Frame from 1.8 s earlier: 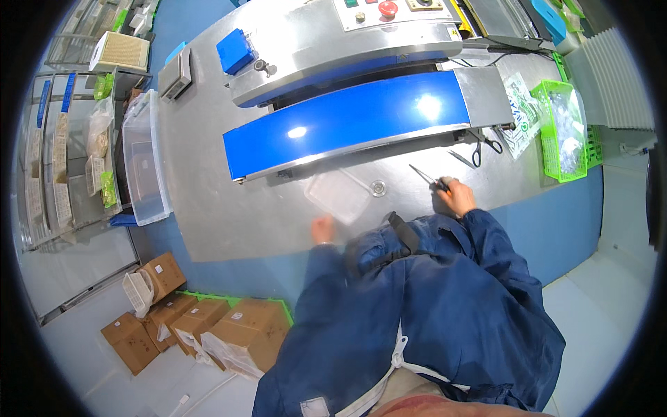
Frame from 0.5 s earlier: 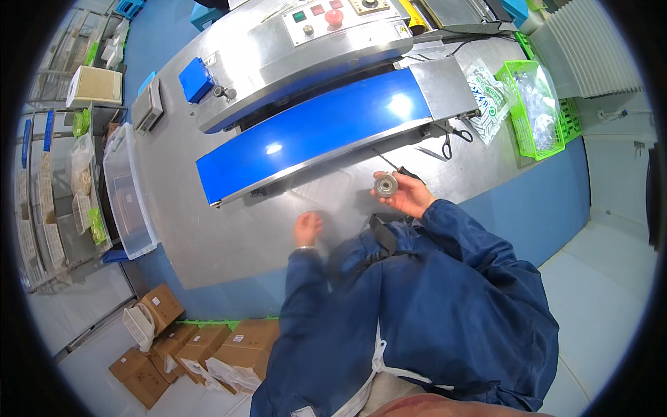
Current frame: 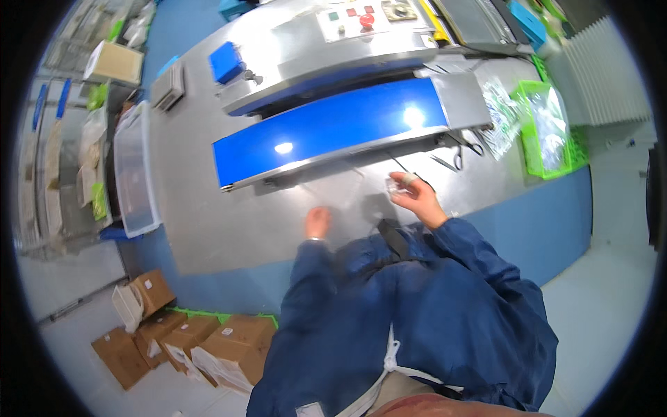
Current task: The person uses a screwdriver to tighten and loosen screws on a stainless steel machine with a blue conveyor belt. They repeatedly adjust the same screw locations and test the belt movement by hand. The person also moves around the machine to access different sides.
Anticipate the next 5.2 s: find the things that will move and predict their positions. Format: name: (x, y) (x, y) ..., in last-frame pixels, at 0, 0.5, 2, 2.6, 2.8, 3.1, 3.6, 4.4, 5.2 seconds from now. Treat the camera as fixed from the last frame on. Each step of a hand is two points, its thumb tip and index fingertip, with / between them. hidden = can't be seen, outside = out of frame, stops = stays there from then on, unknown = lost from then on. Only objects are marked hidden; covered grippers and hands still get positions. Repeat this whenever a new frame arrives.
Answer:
black and orange screwdriver: (405, 171) (405, 171) (405, 171) (405, 171) (405, 171) (413, 177) (404, 186) (264, 74) (239, 77)
small round metal wheel: (396, 187) (365, 125) (279, 45) stops
clear plastic tray: (333, 188) (333, 194) (382, 152) (500, 167) stops
left hand: (326, 206)/(325, 209) (340, 200)/(336, 207) (332, 213)/(336, 213) (341, 220)/(342, 219) (342, 224)/(342, 224) (340, 220)/(339, 219) (341, 212)/(341, 212) (323, 212)/(323, 211) (310, 212)/(311, 211)
right hand: (394, 198)/(392, 176) (360, 138)/(357, 116) (400, 169)/(389, 174) (489, 179)/(476, 185) (461, 184)/(459, 189) (425, 184)/(428, 175) (415, 197)/(415, 189) (280, 70)/(274, 62) (241, 63)/(242, 58)

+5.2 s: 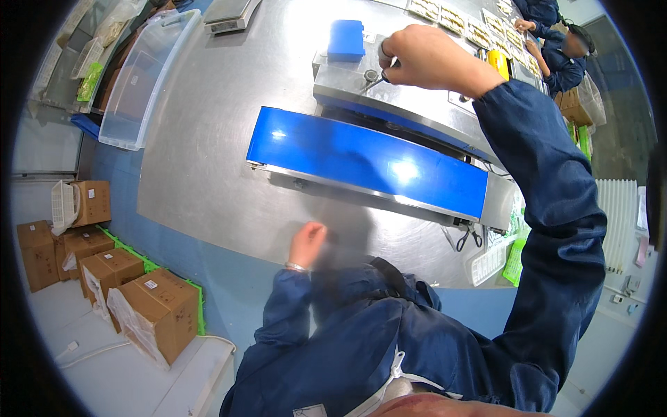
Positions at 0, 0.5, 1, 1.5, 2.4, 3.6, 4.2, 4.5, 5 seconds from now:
black and orange screwdriver: (381, 79) (381, 68) (519, 139) (521, 144) (518, 141) (351, 258) (373, 263) (406, 261) (433, 253)
black-handled scissors: (469, 231) (469, 231) (469, 231) (469, 231) (469, 231) (469, 231) (466, 234) (454, 242) (432, 263)
left hand: (323, 230)/(322, 228) (326, 222)/(324, 221) (315, 231)/(313, 230) (323, 230)/(321, 230) (322, 230)/(322, 230) (361, 236)/(364, 239) (385, 239)/(385, 242) (423, 249)/(420, 253) (444, 240)/(430, 234)
right hand: (392, 68)/(393, 62) (375, 41)/(387, 52) (527, 138)/(531, 131) (531, 144)/(533, 138) (525, 133)/(529, 134) (440, 246)/(440, 243) (455, 242)/(465, 236) (451, 246)/(456, 244) (429, 261)/(434, 262)

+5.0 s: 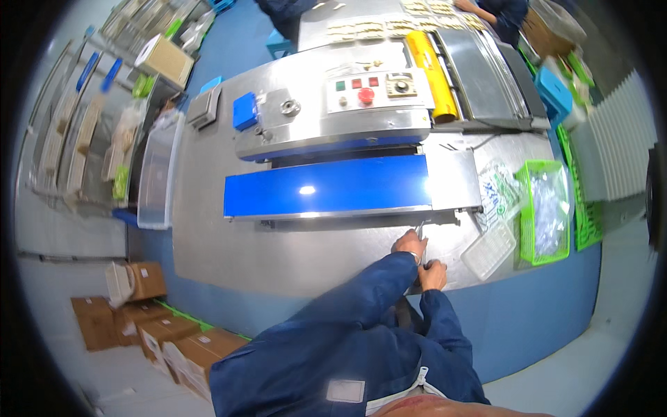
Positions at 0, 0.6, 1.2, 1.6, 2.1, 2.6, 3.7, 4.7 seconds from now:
black and orange screwdriver: (419, 256) (373, 252) (327, 275) (321, 270) (313, 262) (343, 253) (471, 363) (523, 338)
black-handled scissors: (425, 267) (417, 250) (408, 278) (389, 241) (309, 108) (305, 112) hidden hidden
slim silver utility knife: (420, 231) (375, 245) (335, 265) (320, 260) hidden hidden (481, 345) (525, 312)
left hand: (426, 240)/(413, 239) (376, 256)/(370, 255) (340, 266)/(338, 266) (325, 255)/(326, 257) (298, 241)/(308, 240) (331, 234)/(340, 229) (483, 326)/(477, 333) (521, 305)/(518, 310)
right hand: (421, 267)/(429, 266) (413, 256)/(420, 254) (416, 279)/(409, 270) (400, 248)/(397, 237) (313, 107)/(318, 93) (351, 260)/(358, 234) (470, 369)/(469, 363) (522, 345)/(519, 339)

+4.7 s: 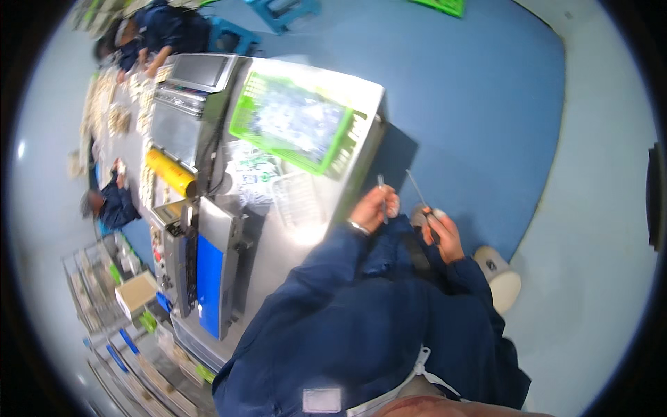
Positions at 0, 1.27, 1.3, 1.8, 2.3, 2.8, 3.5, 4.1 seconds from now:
black and orange screwdriver: (425, 208) hidden hidden outside outside (202, 27) (181, 59) (196, 40)
slim silver utility knife: (382, 198) (368, 9) (361, 8) (290, 4) (206, 92) (197, 33) (197, 40) (198, 46)
left hand: (384, 188)/(392, 189) (359, 3)/(366, 7) (352, 2)/(359, 6) (277, 9)/(284, 6) (201, 89)/(207, 93) (189, 44)/(196, 36) (188, 56)/(193, 57) (191, 42)/(195, 48)
right hand: (432, 217)/(423, 214) (476, 46)/(482, 50) (472, 42)/(478, 46) outside outside (204, 23)/(204, 28) (182, 58)/(180, 62) (196, 35)/(199, 41)

